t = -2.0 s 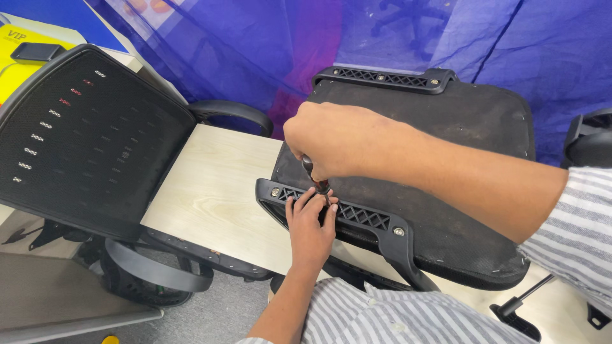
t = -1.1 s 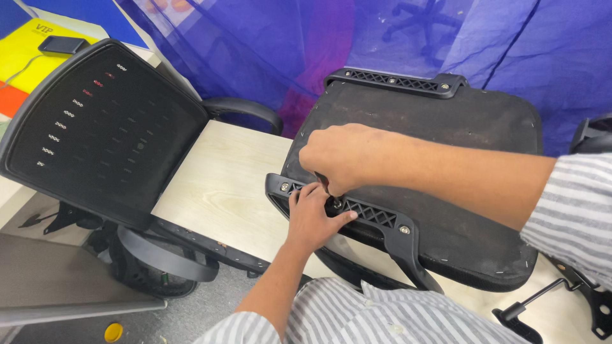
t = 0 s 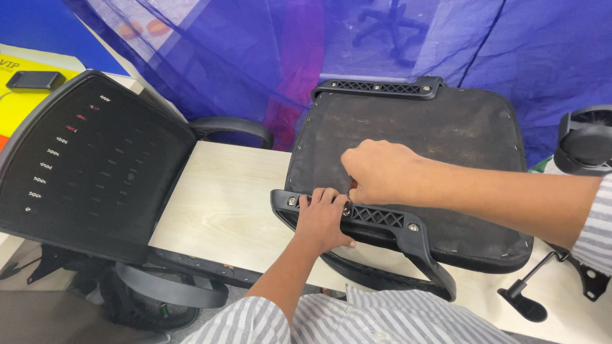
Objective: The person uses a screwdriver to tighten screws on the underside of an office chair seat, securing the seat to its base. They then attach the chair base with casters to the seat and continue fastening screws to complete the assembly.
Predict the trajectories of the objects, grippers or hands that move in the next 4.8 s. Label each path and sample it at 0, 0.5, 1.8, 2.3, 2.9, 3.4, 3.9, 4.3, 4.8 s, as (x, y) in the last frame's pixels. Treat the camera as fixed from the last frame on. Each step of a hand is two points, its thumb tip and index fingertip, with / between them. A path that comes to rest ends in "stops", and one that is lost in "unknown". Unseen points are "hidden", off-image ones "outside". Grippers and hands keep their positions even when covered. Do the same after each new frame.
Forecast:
red and black screwdriver: (352, 188) (354, 186) (347, 195) (352, 195) (349, 195) (353, 196) (347, 207) stops
left hand: (350, 249)/(342, 203) (329, 222)/(339, 191) (333, 225)/(340, 207) (332, 226)/(343, 201) (333, 228)/(342, 203) (331, 228)/(342, 200) (330, 227)/(338, 224) (331, 231)/(337, 220) (332, 227)/(342, 203)
right hand: (358, 196)/(365, 183) (362, 187)/(351, 179) (360, 196)/(339, 194) (362, 203)/(351, 200) (346, 205)/(355, 190) (363, 193)/(357, 184) (355, 205)/(343, 212) (360, 211)/(356, 207) (344, 201)/(353, 190)

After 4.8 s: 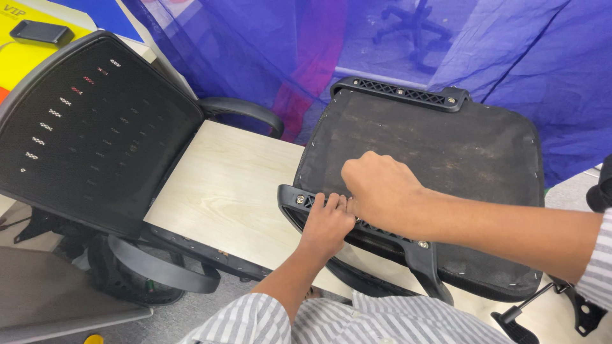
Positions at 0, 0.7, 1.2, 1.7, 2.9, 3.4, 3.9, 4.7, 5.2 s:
left hand: (334, 224)/(347, 202) (310, 195)/(297, 243) (333, 198)/(324, 234) (332, 196)/(326, 234) (332, 198)/(329, 231) (333, 199)/(331, 231) (330, 199)/(316, 237) (330, 198)/(329, 231) (329, 199)/(321, 237)
right hand: (354, 202)/(365, 191) (370, 197)/(365, 197) (382, 205)/(377, 203) (376, 197)/(380, 188) (365, 213)/(364, 203) (361, 205)/(361, 190) (357, 200)/(348, 199) (353, 208)/(347, 188) (356, 204)/(354, 188)

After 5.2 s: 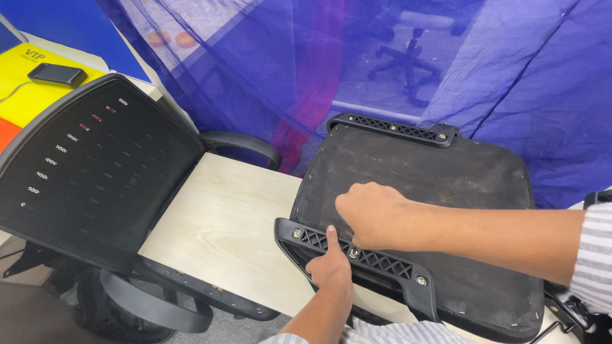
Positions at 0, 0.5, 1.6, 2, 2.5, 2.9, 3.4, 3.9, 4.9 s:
red and black screwdriver: hidden hidden (359, 244) (362, 233) hidden hidden hidden (368, 232) (365, 231)
left hand: (332, 228)/(324, 267) (337, 227)/(320, 268) (336, 230)/(326, 269) (340, 234)/(324, 266) (342, 233)/(322, 265) (340, 238)/(325, 265) (337, 237)/(328, 266) (339, 237)/(329, 263) (333, 240)/(321, 268)
right hand: (364, 237)/(361, 220) (367, 238)/(357, 235) (379, 234)/(378, 230) (375, 229)/(370, 228) (358, 245)/(349, 244) (357, 241)/(354, 242) (358, 241)/(357, 227) (376, 244)/(364, 231) (368, 244)/(362, 230)

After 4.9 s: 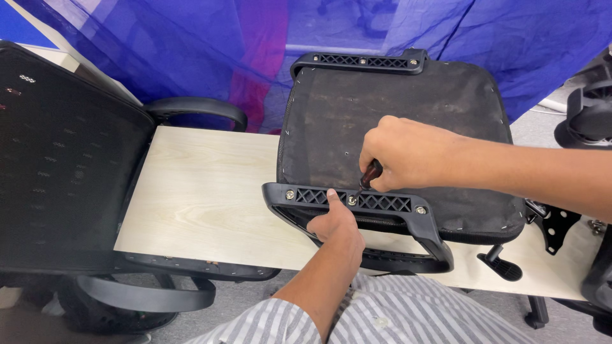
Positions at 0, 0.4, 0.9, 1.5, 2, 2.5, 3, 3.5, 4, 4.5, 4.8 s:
red and black screwdriver: (371, 174) (363, 170) (381, 163) (525, 203) (533, 221) (534, 223) (531, 185) (429, 72) (435, 8) (440, 10) (444, 8)
left hand: (332, 191)/(326, 221) (333, 191)/(328, 220) (331, 190)/(325, 221) (279, 193)/(265, 204) (297, 152)/(279, 174) (305, 149)/(286, 180) (307, 152)/(289, 179) (339, 162)/(300, 142) (393, 180)/(365, 144) stops
right hand: (377, 186)/(367, 173) (370, 178)/(377, 171) (385, 173)/(397, 155) (564, 178)/(556, 190) (518, 184)/(514, 200) (519, 191)/(512, 196) (520, 187)/(530, 199) (413, 71)/(430, 73) outside (444, 1)/outside outside

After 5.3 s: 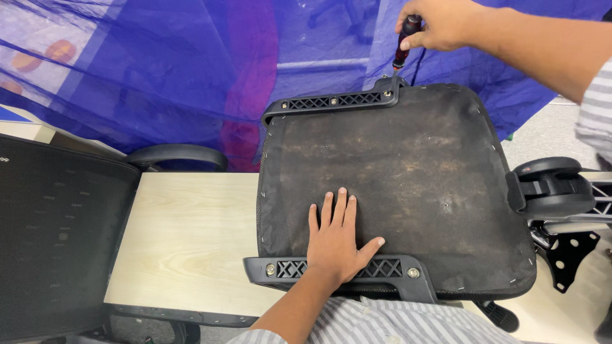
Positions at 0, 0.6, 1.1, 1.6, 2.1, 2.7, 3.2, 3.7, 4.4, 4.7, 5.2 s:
red and black screwdriver: (404, 48) (396, 47) (395, 51) (400, 57) (397, 58) (394, 60) (396, 63) (434, 60) (550, 130) outside outside
left hand: (381, 240)/(348, 198) (383, 241)/(350, 197) (385, 239)/(352, 196) (384, 237)/(352, 196) (384, 236)/(352, 195) (382, 234)/(349, 195) (381, 235)/(348, 196) (375, 235)/(348, 196) (370, 229)/(352, 197) (375, 227)/(352, 196) (452, 224)/(426, 206)
right hand: (404, 49)/(403, 29) (391, 46)/(404, 33) (387, 49)/(404, 22) (406, 55)/(406, 48) (403, 66)/(399, 49) (397, 67)/(400, 53) (392, 62)/(408, 53) (435, 57)/(448, 56) outside/(605, 31) outside outside

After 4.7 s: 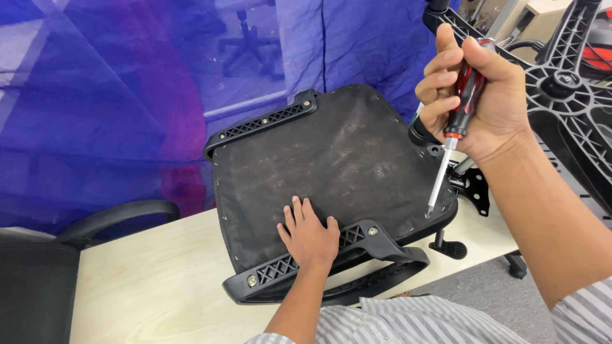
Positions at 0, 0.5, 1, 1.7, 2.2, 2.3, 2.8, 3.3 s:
red and black screwdriver: (457, 122) (487, 168) (497, 187) (530, 186) (534, 174) (534, 173) (547, 134) (548, 91)
five-star chair base with casters and mounting plate: (562, 86) (562, 86) (562, 86) (549, 83) (566, 65) (566, 63) (610, 3) outside
left hand: (330, 220)/(303, 201) (387, 195)/(364, 188) (430, 155)/(417, 164) (435, 107)/(475, 95) (433, 81)/(488, 75) (434, 79)/(491, 72) (453, 9)/(522, 19) outside
right hand: (471, 42)/(457, 41) (491, 114)/(473, 97) (500, 143)/(497, 140) (589, 122)/(559, 106) (579, 105)/(556, 91) (583, 105)/(559, 92) outside/(589, 49) outside/(595, 8)

